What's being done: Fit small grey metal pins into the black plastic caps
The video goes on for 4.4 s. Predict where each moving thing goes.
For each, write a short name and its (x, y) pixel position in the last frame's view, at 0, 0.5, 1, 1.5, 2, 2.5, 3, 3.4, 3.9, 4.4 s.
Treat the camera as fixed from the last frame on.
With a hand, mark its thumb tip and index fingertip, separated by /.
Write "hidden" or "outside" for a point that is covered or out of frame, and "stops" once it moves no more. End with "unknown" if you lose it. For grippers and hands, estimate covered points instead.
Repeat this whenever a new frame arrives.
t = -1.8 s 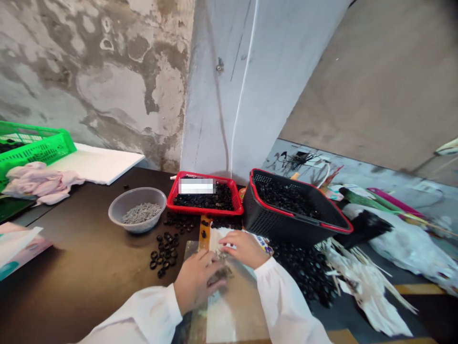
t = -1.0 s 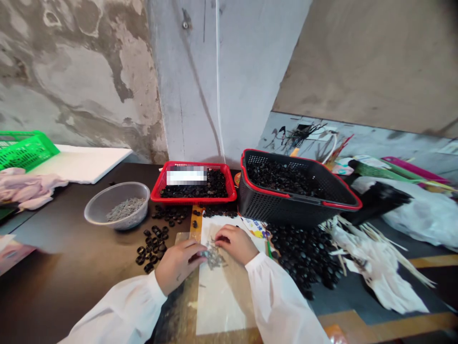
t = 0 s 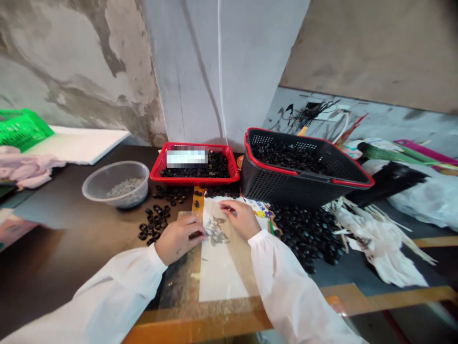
small black plastic cap: hidden hidden hidden hidden hidden (196, 212) (201, 221) (202, 226) (208, 217) (199, 222)
left hand: (205, 238)/(203, 236) (202, 226)/(199, 227) (199, 220)/(199, 210) (196, 212)/(196, 207) (196, 208)/(194, 205) (200, 217)/(199, 213) (205, 226)/(206, 209) (205, 228)/(211, 212) (204, 226)/(207, 215) (201, 217)/(201, 212)
right hand: (224, 211)/(217, 205) (218, 217)/(210, 206) (209, 220)/(205, 217) (212, 212)/(209, 211) (211, 213)/(212, 209) (210, 216)/(212, 215) (205, 224)/(202, 220) (204, 227)/(202, 223) (209, 219)/(212, 215) (213, 217)/(209, 216)

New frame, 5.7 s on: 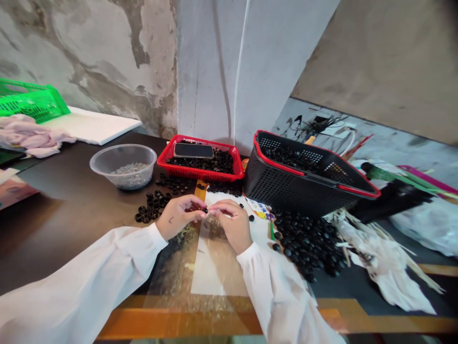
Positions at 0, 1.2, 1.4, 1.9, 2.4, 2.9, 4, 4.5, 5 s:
small black plastic cap: (206, 210) (208, 210) (214, 204) (215, 204) (214, 205) (210, 207) (210, 208) (210, 210) (210, 212)
black plastic ring shell: hidden hidden hidden (160, 196) (201, 200) (206, 205) (208, 207) (208, 209) (209, 211)
left hand: (208, 214)/(205, 208) (209, 209)/(208, 214) (193, 197)/(192, 197) (172, 205)/(172, 201) (199, 201)/(200, 198) (204, 209)/(205, 202) (205, 210)/(205, 203) (207, 212)/(208, 205) (206, 212)/(212, 206)
right hand: (211, 209)/(209, 209) (206, 213)/(205, 207) (215, 204)/(213, 200) (217, 203)/(214, 196) (212, 206)/(215, 204) (209, 210)/(212, 206) (209, 210)/(213, 208) (207, 211)/(215, 213) (213, 214)/(215, 212)

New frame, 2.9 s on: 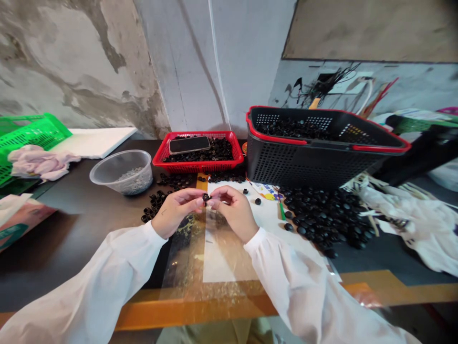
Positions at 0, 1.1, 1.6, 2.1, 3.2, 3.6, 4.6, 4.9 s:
right hand: (207, 201)/(211, 197) (206, 201)/(212, 198) (204, 202)/(215, 203) (210, 204)/(215, 202) (206, 205)/(205, 199) (271, 189)/(266, 183) (262, 190)/(259, 187) (254, 192)/(247, 188)

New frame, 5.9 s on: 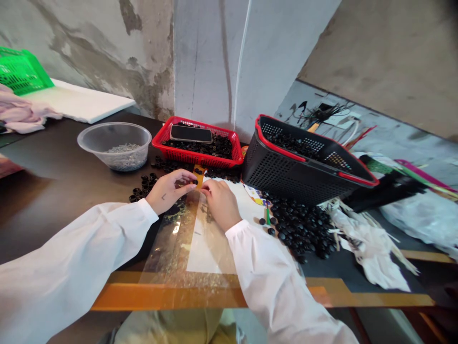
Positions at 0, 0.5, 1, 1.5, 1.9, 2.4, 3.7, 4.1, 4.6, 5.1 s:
small black plastic cap: hidden (202, 191) (202, 192) (203, 190) (202, 189) hidden (204, 192) (211, 185) (204, 190) (202, 191)
black plastic ring shell: hidden hidden hidden hidden hidden hidden hidden hidden (167, 176) (195, 187)
left hand: (198, 185)/(196, 179) (200, 191)/(203, 189) (200, 193)/(203, 191) (200, 192)/(202, 188) (201, 192)/(202, 188) (200, 198)/(202, 198) (204, 190)/(207, 182) (174, 177)/(162, 175) (177, 178)/(174, 173) (196, 191)/(200, 185)
right hand: (202, 190)/(202, 190) (202, 194)/(203, 186) (204, 197)/(203, 183) (203, 195)/(203, 183) (203, 195)/(202, 181) (209, 196)/(199, 184) (203, 194)/(202, 188) (208, 188)/(213, 183) (201, 193)/(204, 189) (201, 195)/(203, 190)

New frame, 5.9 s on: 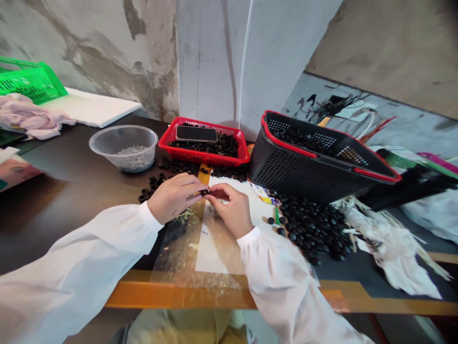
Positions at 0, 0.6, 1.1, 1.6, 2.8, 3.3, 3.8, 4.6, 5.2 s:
small black plastic cap: hidden hidden hidden hidden hidden hidden hidden (249, 188) (233, 182)
small grey metal pin: hidden hidden hidden hidden hidden hidden (207, 207) (206, 192) (208, 189)
left hand: (203, 194)/(209, 189) (207, 195)/(208, 188) (207, 195)/(206, 188) (208, 197)/(205, 188) (207, 196)/(210, 186) (208, 206)/(210, 200) (208, 208)/(206, 207) (205, 193)/(204, 193) (207, 192)/(207, 189)
right hand: (206, 197)/(208, 192) (208, 194)/(211, 190) (207, 195)/(209, 191) (209, 192)/(208, 189) (213, 193)/(206, 186) (257, 191)/(249, 185) (241, 186)/(238, 181) (249, 191)/(247, 185) (233, 186)/(231, 179)

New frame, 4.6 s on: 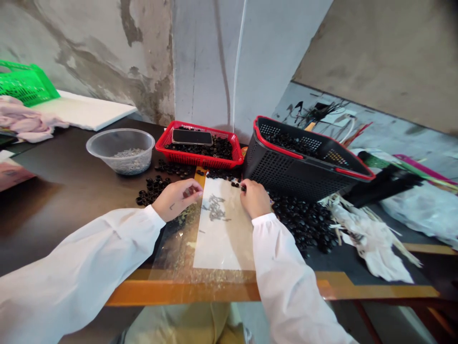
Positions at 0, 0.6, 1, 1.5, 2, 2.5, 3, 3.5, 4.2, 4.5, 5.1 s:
small black plastic cap: (243, 188) (229, 182) (209, 192) (209, 192) (211, 190) (210, 193) (209, 193) (213, 189) (209, 190) stops
black plastic ring shell: hidden hidden hidden hidden hidden hidden (166, 189) (204, 189) (204, 190) (205, 191) (206, 194)
left hand: (202, 193)/(201, 193) (204, 192)/(204, 190) (205, 194)/(204, 194) (205, 194)/(205, 183) (191, 178)/(190, 169) (192, 181)/(191, 176) (171, 194)/(173, 187) (205, 192)/(206, 181) (204, 195)/(205, 186) (207, 196)/(206, 187) (207, 198)/(206, 189)
right hand: (244, 191)/(241, 185) (228, 186)/(226, 180) (208, 196)/(208, 190) (211, 194)/(210, 189) (214, 191)/(211, 188) (212, 193)/(210, 190) (210, 194)/(209, 191) (212, 191)/(212, 187) (209, 194)/(209, 190) (209, 194)/(210, 190) (207, 198)/(212, 193)

